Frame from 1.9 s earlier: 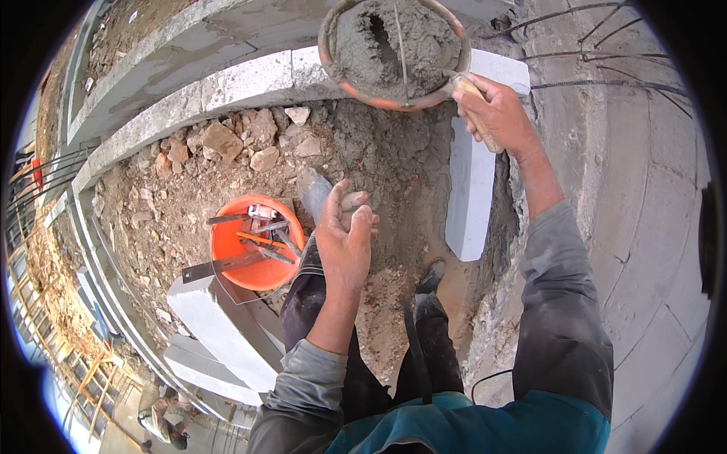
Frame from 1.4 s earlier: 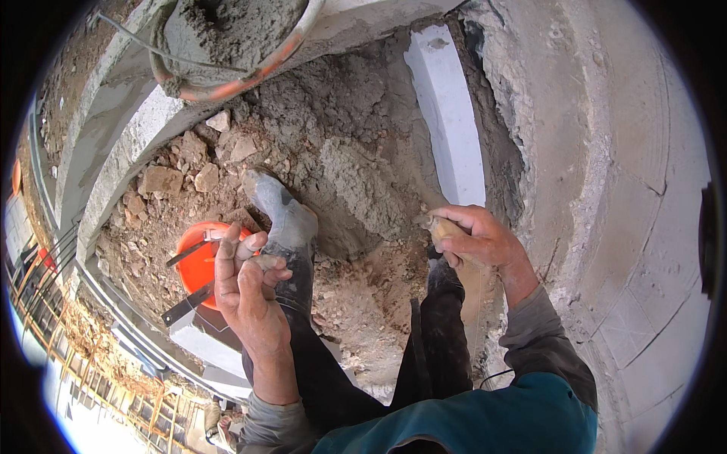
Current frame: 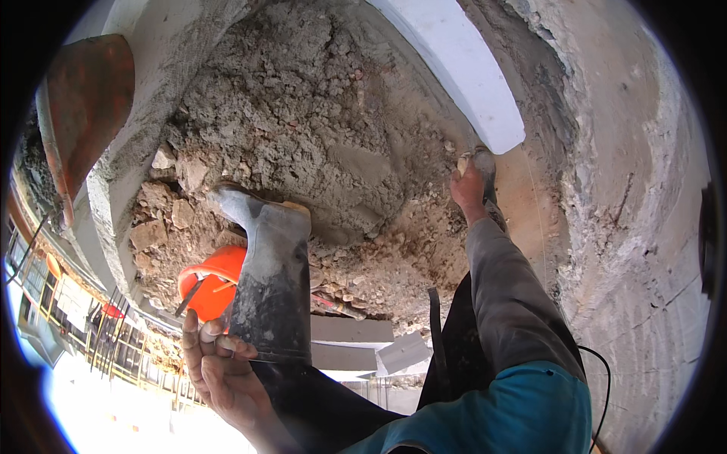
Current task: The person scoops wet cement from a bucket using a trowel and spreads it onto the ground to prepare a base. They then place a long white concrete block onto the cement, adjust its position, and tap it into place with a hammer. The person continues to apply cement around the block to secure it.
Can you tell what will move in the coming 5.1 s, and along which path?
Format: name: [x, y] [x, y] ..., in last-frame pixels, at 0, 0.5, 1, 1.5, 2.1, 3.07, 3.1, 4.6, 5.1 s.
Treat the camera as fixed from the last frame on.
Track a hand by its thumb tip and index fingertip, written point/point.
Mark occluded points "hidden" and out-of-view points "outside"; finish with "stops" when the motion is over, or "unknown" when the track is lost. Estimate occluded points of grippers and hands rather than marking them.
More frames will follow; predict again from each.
steel trowel with wooden handle: [460, 153] [456, 160] [551, 242] [556, 281] [611, 285] [605, 283] [604, 287] [448, 329] [495, 302]
bucket of thick grey mortar: [77, 119] [77, 119] [45, 129] [374, 395] [509, 332] [478, 342] [475, 342] [425, 280] [417, 296]
left hand: [203, 354]/[188, 316] [160, 314]/[155, 277] unknown
right hand: [454, 170]/[467, 158] [458, 200]/[467, 177] [541, 273]/[546, 266] [551, 309]/[556, 298] [605, 310]/[610, 300] [602, 300]/[605, 297] [602, 304]/[605, 300] [457, 335]/[457, 325] [503, 314]/[502, 300]

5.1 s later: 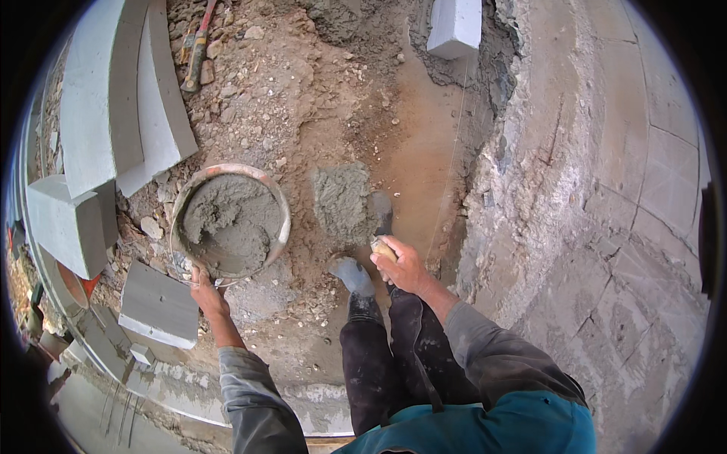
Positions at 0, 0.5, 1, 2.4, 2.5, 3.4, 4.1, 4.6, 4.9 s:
steel trowel with wooden handle: [366, 230] [448, 111] [274, 181] [411, 201] [437, 161] [292, 184] [271, 251] [411, 229] [436, 191]
bucket of thick grey mortar: [232, 222] [241, 206] [231, 219] [233, 223] [238, 216] [243, 212] [247, 211] [233, 222] [244, 216]
left hand: [203, 268]/[199, 257] [196, 275]/[188, 266] [205, 264]/[201, 249] [188, 268]/[182, 255] [189, 267]/[181, 256] [219, 251]/[212, 239] [215, 245]/[211, 230] [189, 258]/[185, 245] [190, 257]/[184, 246]
right hand: [374, 256]/[374, 242] [431, 130]/[443, 127] [317, 214]/[297, 194] [406, 232]/[413, 214] [421, 185]/[433, 174] [326, 219]/[309, 193] [296, 278]/[288, 250] [404, 258]/[414, 239] [423, 215]/[437, 201]

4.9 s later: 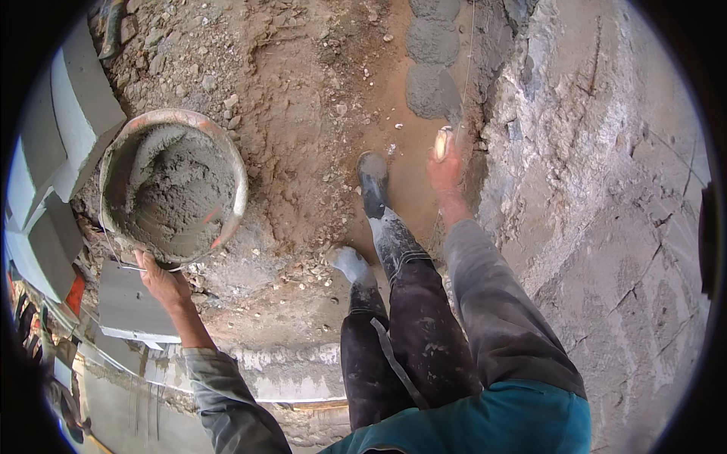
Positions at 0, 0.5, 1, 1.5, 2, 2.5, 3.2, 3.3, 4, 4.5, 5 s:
steel trowel with wooden handle: [449, 117] [208, 130] [243, 190] [284, 262] [445, 156] [453, 227] [551, 319] [572, 301] [667, 122] [668, 230] [285, 358]
bucket of thick grey mortar: [174, 187] [199, 160] [204, 168] [177, 243] [185, 260] [191, 279] stops
left hand: [147, 248]/[142, 235] [166, 227]/[149, 206] [179, 239]/[160, 218] [153, 281]/[146, 265] [159, 296]/[164, 286] [220, 346]/[204, 342] [265, 389]/[252, 387] [267, 387]/[254, 385] [306, 392]/[287, 390] [315, 411]/[308, 412] [363, 394]/[355, 393]
right hand: [434, 148]/[451, 130] [266, 145]/[227, 130] [270, 211]/[262, 177] [332, 298]/[314, 255] [429, 182]/[444, 168] [440, 268]/[453, 244] [496, 351]/[517, 330] [513, 338]/[531, 319] [629, 178]/[601, 148] [688, 228]/[633, 224] [355, 366]/[345, 352]

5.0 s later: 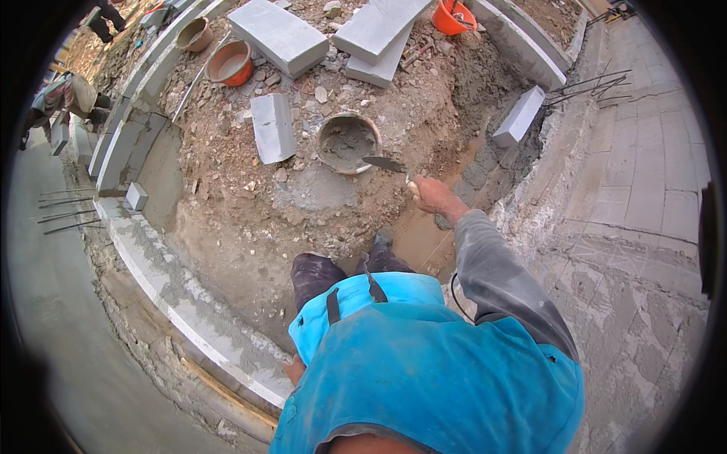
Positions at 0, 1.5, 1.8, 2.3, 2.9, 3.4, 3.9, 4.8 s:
steel trowel with wooden handle: [400, 173] [292, 213] [275, 204] [256, 146] [257, 63] [275, 108] [241, 196] [232, 170]
bucket of thin cement slurry: [194, 35] [194, 35] [194, 35] [194, 35] [194, 35] [194, 35] [193, 37] [172, 37]
left hand: [294, 356]/[281, 359] [186, 305]/[182, 308] [147, 259]/[143, 259] [143, 208]/[142, 206] [142, 123]/[143, 125] [157, 80]/[156, 88] [177, 56]/[177, 64] [154, 63]/[157, 67]
right hand: [419, 197]/[423, 186] [290, 233]/[301, 222] [265, 234]/[280, 226] [247, 172]/[260, 166] [252, 76]/[262, 69] [255, 124]/[270, 119] [215, 208]/[225, 205] [209, 178]/[223, 185]

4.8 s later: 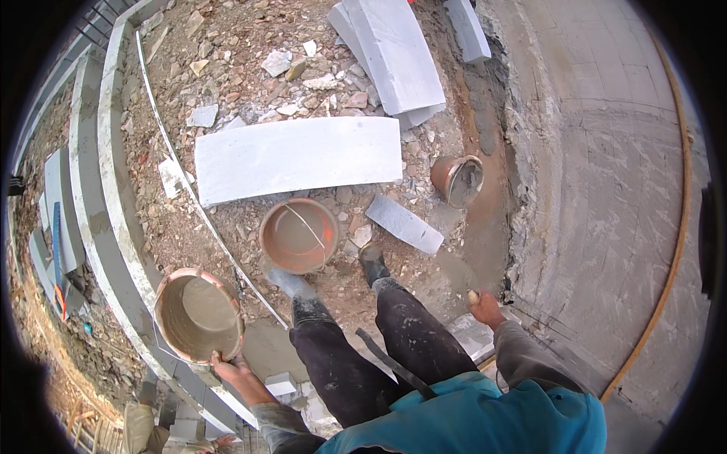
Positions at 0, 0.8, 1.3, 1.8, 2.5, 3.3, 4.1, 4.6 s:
steel trowel with wooden handle: [463, 284] [508, 271] [526, 273] [561, 254] [560, 229] [538, 175] [483, 69] [489, 65]
bucket of thin cement slurry: [199, 317] [380, 368] [464, 366] [525, 299] [568, 236] [556, 166] [494, 99] [489, 104]
left hand: [214, 349]/[211, 343] [356, 393]/[338, 383] [436, 381]/[426, 376] [497, 319]/[494, 318] [558, 250]/[552, 249] [539, 180]/[532, 177] [486, 139]/[483, 138] [486, 145]/[484, 145]
right hand: [469, 304]/[476, 294] [512, 288]/[515, 282] [526, 288]/[529, 281] [564, 263]/[567, 254] [568, 231]/[569, 224] [545, 184]/[541, 175] [490, 77]/[490, 77] [495, 73]/[496, 74]

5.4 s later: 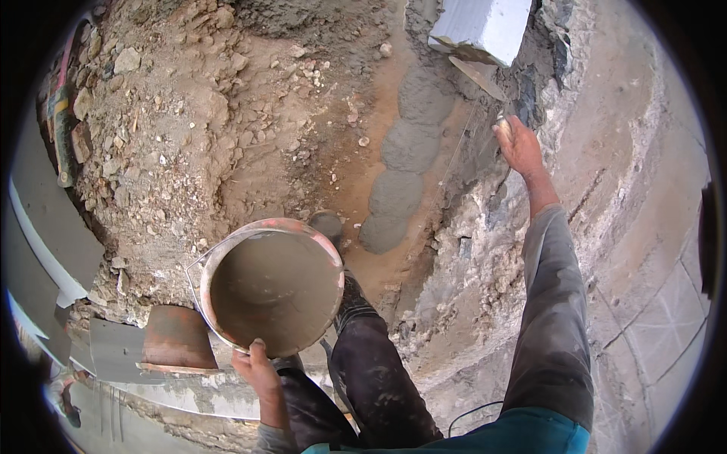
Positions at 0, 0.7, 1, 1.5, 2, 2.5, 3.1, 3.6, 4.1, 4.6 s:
steel trowel with wooden handle: [494, 96] [483, 73] [519, 83] [522, 102] [418, 395] [371, 447] [306, 447] [196, 423] [194, 350] [185, 346]
bucket of thin cement slurry: [273, 287] [278, 285] [272, 291] [269, 310] [225, 453] outside [111, 387] [89, 351] stops
left hand: [257, 342]/[258, 334] [262, 338]/[262, 332] [259, 345]/[259, 338] [267, 354]/[264, 343] [251, 436]/[248, 426] [203, 448]/[203, 441] [125, 387]/[127, 378] [104, 354]/[109, 342] [189, 383]/[189, 377] [204, 420]/[193, 413]
right hand: [501, 123]/[511, 123] [487, 96]/[497, 96] [527, 114]/[535, 112] [527, 141]/[528, 143] [414, 414]/[429, 399] [376, 448]/[379, 443] [325, 451]/[331, 451] [218, 437]/[217, 429] [217, 381]/[221, 365] [417, 359]/[442, 334]

